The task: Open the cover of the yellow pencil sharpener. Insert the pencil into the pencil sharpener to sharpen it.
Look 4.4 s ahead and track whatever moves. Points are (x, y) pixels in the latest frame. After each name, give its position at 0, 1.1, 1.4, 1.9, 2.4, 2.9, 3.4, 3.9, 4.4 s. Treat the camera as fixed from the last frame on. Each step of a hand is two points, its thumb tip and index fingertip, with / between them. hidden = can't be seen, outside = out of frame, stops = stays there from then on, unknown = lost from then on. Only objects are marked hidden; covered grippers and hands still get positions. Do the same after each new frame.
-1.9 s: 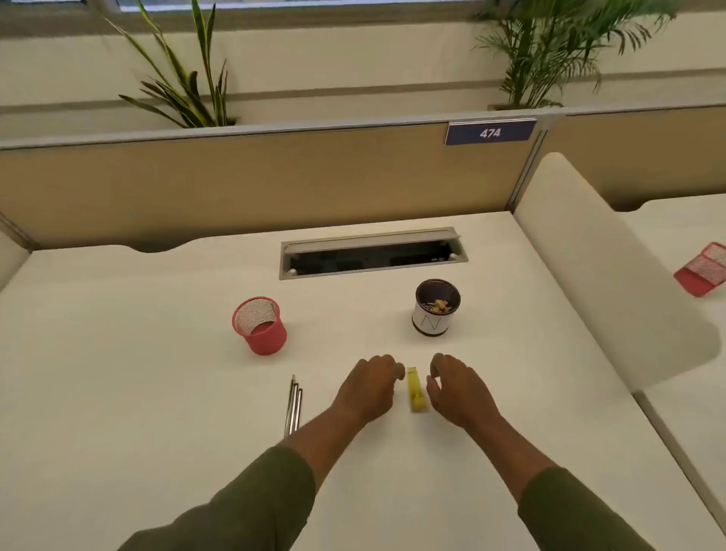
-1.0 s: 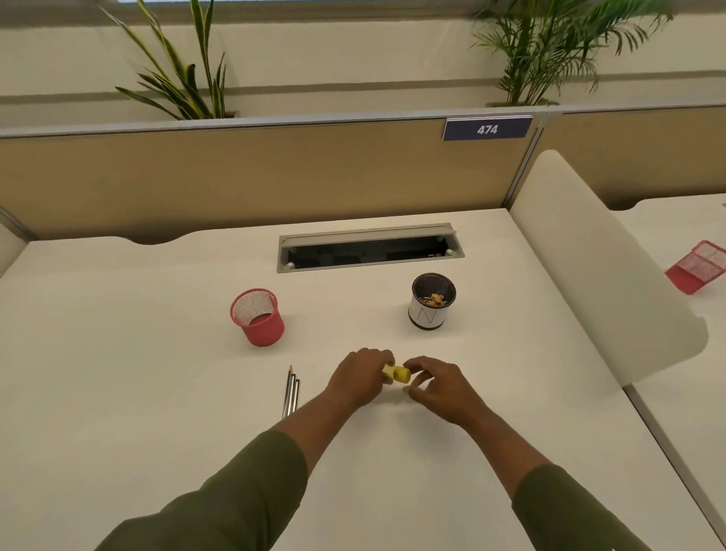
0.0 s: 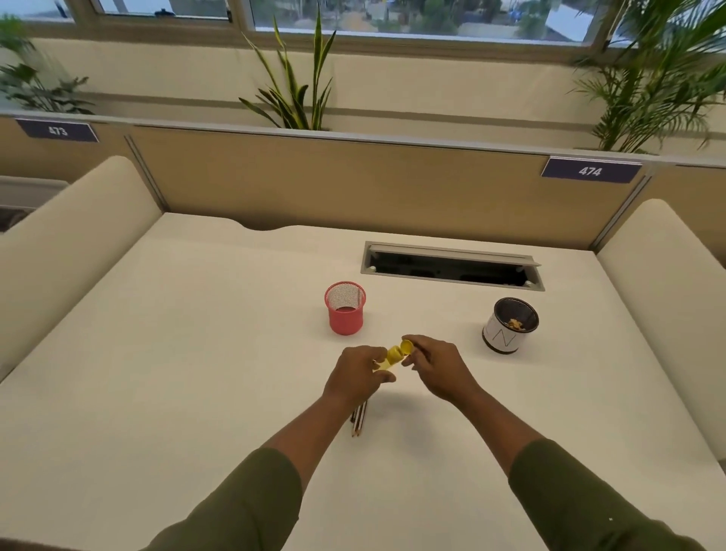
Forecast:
yellow pencil sharpener: (391, 357) (327, 358) (337, 363) (348, 366) (361, 367) (365, 365) (367, 360) (371, 353) (372, 350)
black and silver striped pencil: (363, 416) (393, 403) (400, 408) (389, 386) (391, 371) (398, 372) (395, 365) (394, 363) (398, 360)
left hand: (395, 377)/(386, 361) (329, 372)/(326, 360) (337, 377)/(335, 362) (347, 380)/(344, 367) (358, 372)/(361, 361) (363, 368)/(369, 358) (361, 368)/(363, 356) (356, 356)/(366, 354) (359, 350)/(368, 347)
right hand: (414, 347)/(402, 341) (392, 381)/(394, 380) (404, 388)/(388, 387) (394, 382)/(390, 381) (393, 368)/(391, 370) (393, 369)/(389, 365) (400, 367)/(408, 369) (398, 355)/(396, 375) (401, 357)/(410, 374)

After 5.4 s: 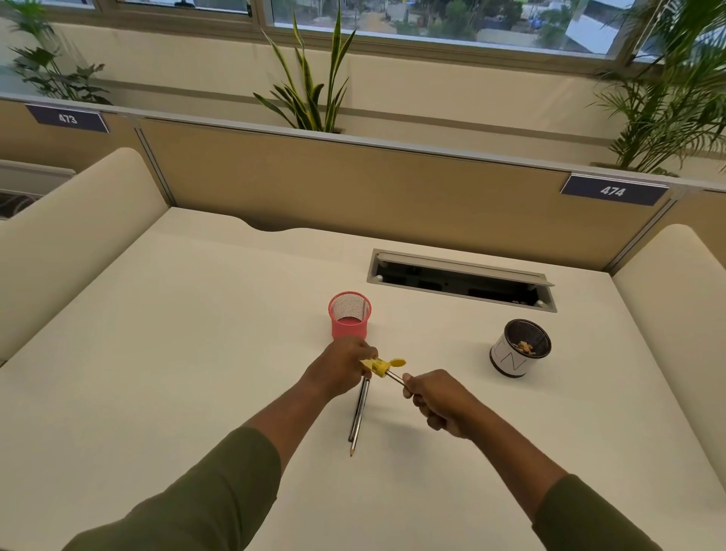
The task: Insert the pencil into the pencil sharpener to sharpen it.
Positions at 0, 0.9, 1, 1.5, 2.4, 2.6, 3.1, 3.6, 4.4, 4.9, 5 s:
yellow pencil sharpener: (378, 366) (376, 361) (376, 359) (375, 356) (378, 352) (375, 351) (377, 353) stops
black and silver striped pencil: (404, 384) (406, 380) (405, 377) (401, 369) (406, 370) (404, 372) (405, 367) (405, 367) (405, 374) (400, 367) (401, 374)
left hand: (361, 366)/(374, 360) (365, 360)/(377, 355) (364, 360)/(375, 353) (362, 355)/(372, 347) (361, 352)/(373, 344) (361, 352)/(373, 341) (359, 352)/(370, 347) stops
right hand: (404, 376)/(406, 398) (408, 378)/(406, 396) (408, 379)/(408, 386) (410, 361)/(412, 388) (416, 365)/(413, 386) (409, 369)/(404, 387) (409, 372)/(418, 390) (411, 375)/(415, 376) (404, 372)/(406, 381) (407, 364)/(411, 388) (409, 367)/(406, 385)

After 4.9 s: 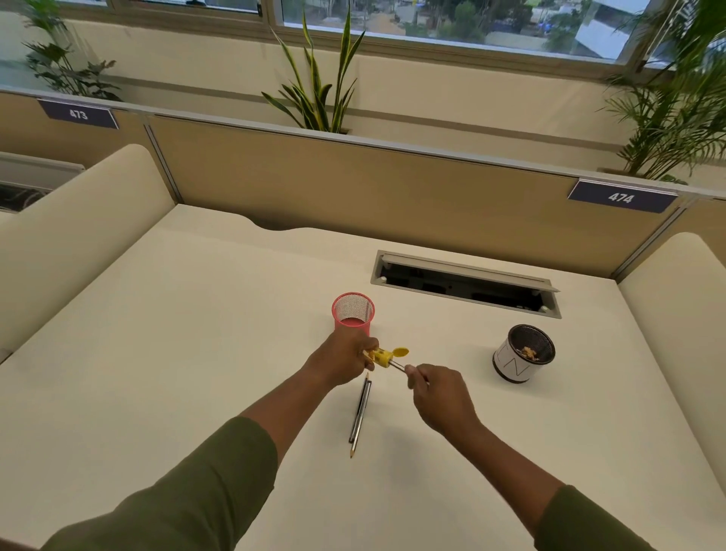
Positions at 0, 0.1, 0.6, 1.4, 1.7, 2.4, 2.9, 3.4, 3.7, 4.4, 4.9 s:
black and silver striped pencil: (403, 369) (403, 376) (407, 370) (408, 373) (415, 375) (418, 383) (410, 376) (411, 370) (408, 370) (410, 370) (409, 380)
left hand: (361, 355)/(373, 352) (363, 358)/(375, 351) (368, 358)/(376, 356) (359, 357)/(373, 351) (362, 372)/(370, 359) (364, 373)/(373, 360) (362, 368)/(373, 364) (361, 359)/(374, 356) stops
right hand: (409, 366)/(413, 391) (411, 370)/(408, 388) (417, 385)/(426, 386) (415, 368)/(406, 392) (422, 383)/(409, 390) (416, 387)/(416, 382) (419, 381)/(426, 385) (413, 366)/(413, 381) (416, 379)/(425, 386) (421, 378)/(431, 381) (416, 372)/(409, 393)

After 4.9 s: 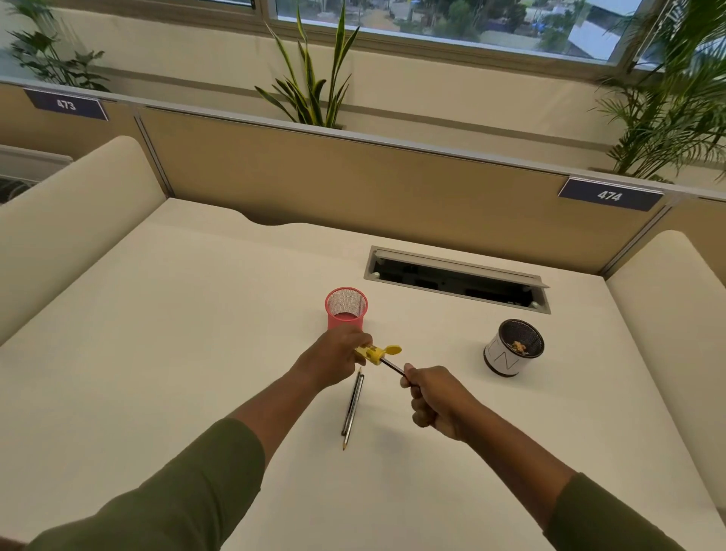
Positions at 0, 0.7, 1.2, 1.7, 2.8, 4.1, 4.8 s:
black and silver striped pencil: (402, 373) (399, 372) (402, 363) (398, 362) (397, 358) (398, 369) (405, 369)
right hand: (408, 365)/(402, 385) (407, 366)/(399, 386) (411, 370)/(423, 381) (403, 366)/(408, 373) (403, 366)/(413, 375) (405, 372)/(407, 377) (411, 361)/(399, 386)

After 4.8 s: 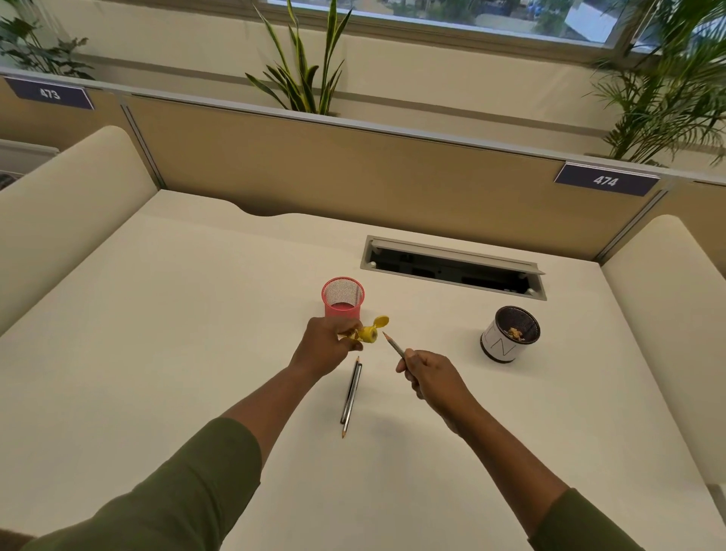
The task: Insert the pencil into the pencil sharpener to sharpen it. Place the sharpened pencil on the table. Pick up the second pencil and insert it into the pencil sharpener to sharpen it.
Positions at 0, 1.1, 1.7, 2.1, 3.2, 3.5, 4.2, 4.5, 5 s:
yellow pencil sharpener: (364, 334) (344, 356) (333, 359) (333, 357) (375, 358) (377, 366) (378, 353) stops
black and silver striped pencil: (403, 357) (416, 390) (418, 399) stops
black and silver striped pencil: (352, 401) (352, 401) (352, 401) (357, 399) (419, 378) (416, 372) (411, 367) (414, 361) (413, 367)
left hand: (351, 343)/(360, 330) (340, 370)/(339, 361) (331, 370)/(328, 363) (330, 370)/(327, 362) (369, 370)/(369, 358) (370, 373)/(371, 356) (362, 357)/(373, 355) (364, 358)/(372, 350) (360, 351)/(374, 348)
right hand: (408, 349)/(397, 374) (415, 399)/(422, 402) (358, 378)/(366, 375) (372, 397)/(359, 387) (428, 380)/(422, 382) (428, 379)/(426, 371) (416, 362)/(423, 383) (424, 369)/(433, 369) (419, 362)/(417, 385)

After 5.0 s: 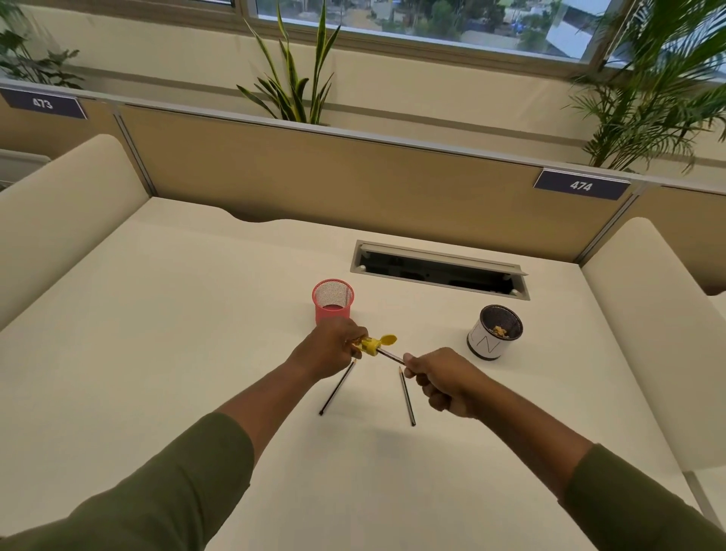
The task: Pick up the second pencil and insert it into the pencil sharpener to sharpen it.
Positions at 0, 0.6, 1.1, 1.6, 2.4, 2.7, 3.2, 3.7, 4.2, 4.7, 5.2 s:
black and silver striped pencil: (400, 361) (398, 347) (399, 353) (401, 364) (401, 361) (405, 357) (401, 357) (400, 356) (400, 365) (411, 364) (420, 371)
left hand: (350, 348)/(363, 345) (343, 337)/(358, 329) (344, 343)/(359, 339) (348, 347)/(364, 340) (348, 346)/(363, 342) (350, 344)/(366, 340) (351, 345)/(365, 338) (350, 347)/(365, 345) (349, 344)/(364, 339) (343, 347)/(354, 332) (352, 360)/(354, 348)
right hand: (406, 356)/(404, 378) (406, 354)/(420, 364) (409, 359)/(412, 362) (410, 361)/(408, 377) (411, 355)/(410, 376) (412, 356)/(412, 367) (412, 352)/(411, 376) (409, 366)/(419, 376) (407, 362)/(406, 374) (420, 359)/(412, 386) (427, 385)/(417, 389)

